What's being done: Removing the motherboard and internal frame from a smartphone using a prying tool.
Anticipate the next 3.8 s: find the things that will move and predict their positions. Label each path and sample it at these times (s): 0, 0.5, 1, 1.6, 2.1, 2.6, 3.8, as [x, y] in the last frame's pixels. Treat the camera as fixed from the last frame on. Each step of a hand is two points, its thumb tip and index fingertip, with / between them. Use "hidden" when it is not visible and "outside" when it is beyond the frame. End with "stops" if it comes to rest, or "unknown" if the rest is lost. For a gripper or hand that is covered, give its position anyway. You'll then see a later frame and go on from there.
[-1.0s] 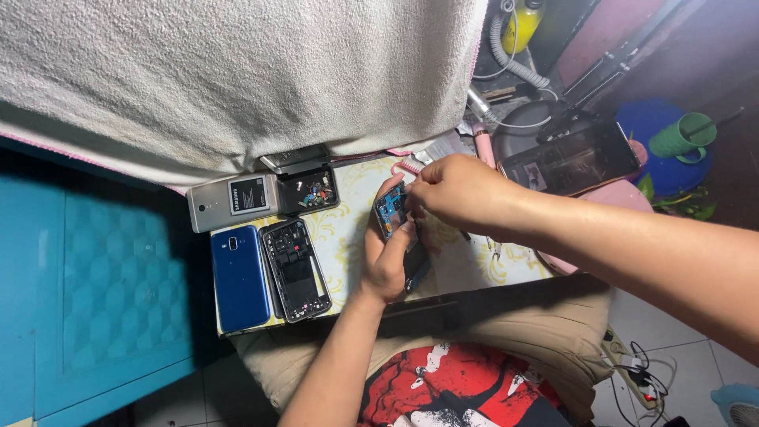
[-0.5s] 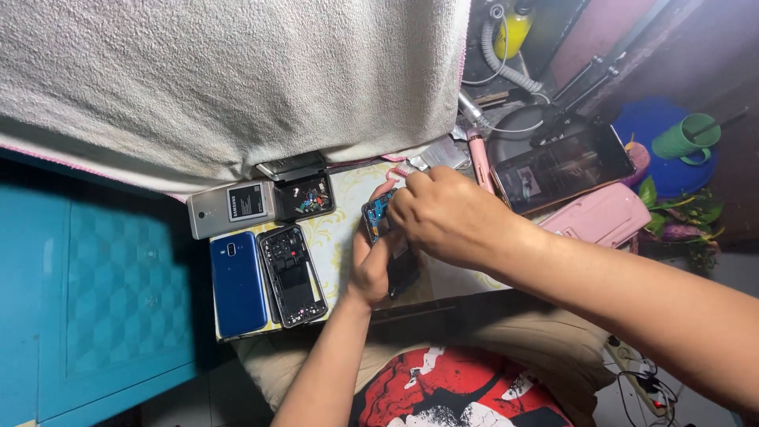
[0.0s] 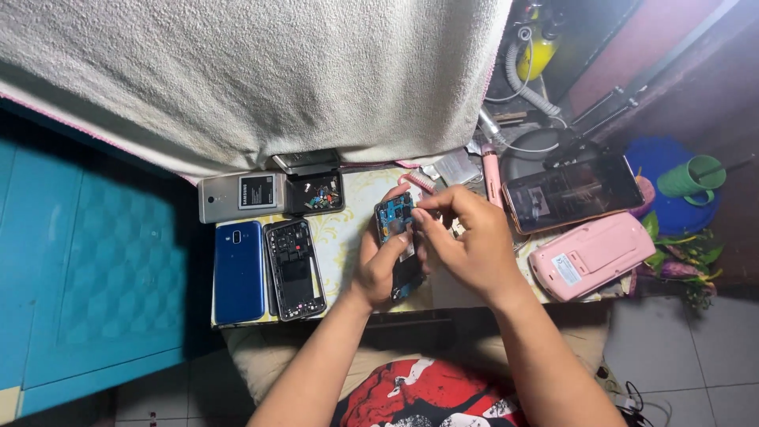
thin metal prying tool: [434, 213] [435, 204] stops
left hand: [408, 235]/[406, 187] [405, 228]/[402, 183] [412, 231]/[409, 182] [413, 229]/[411, 182] [411, 228]/[409, 184] [407, 225]/[404, 180] [397, 223]/[391, 179]
right hand: [418, 216]/[422, 207] [431, 208]/[443, 187] [429, 205]/[443, 193] [433, 205]/[459, 206] [440, 209]/[481, 212] [429, 209]/[443, 191] [433, 207]/[448, 191]

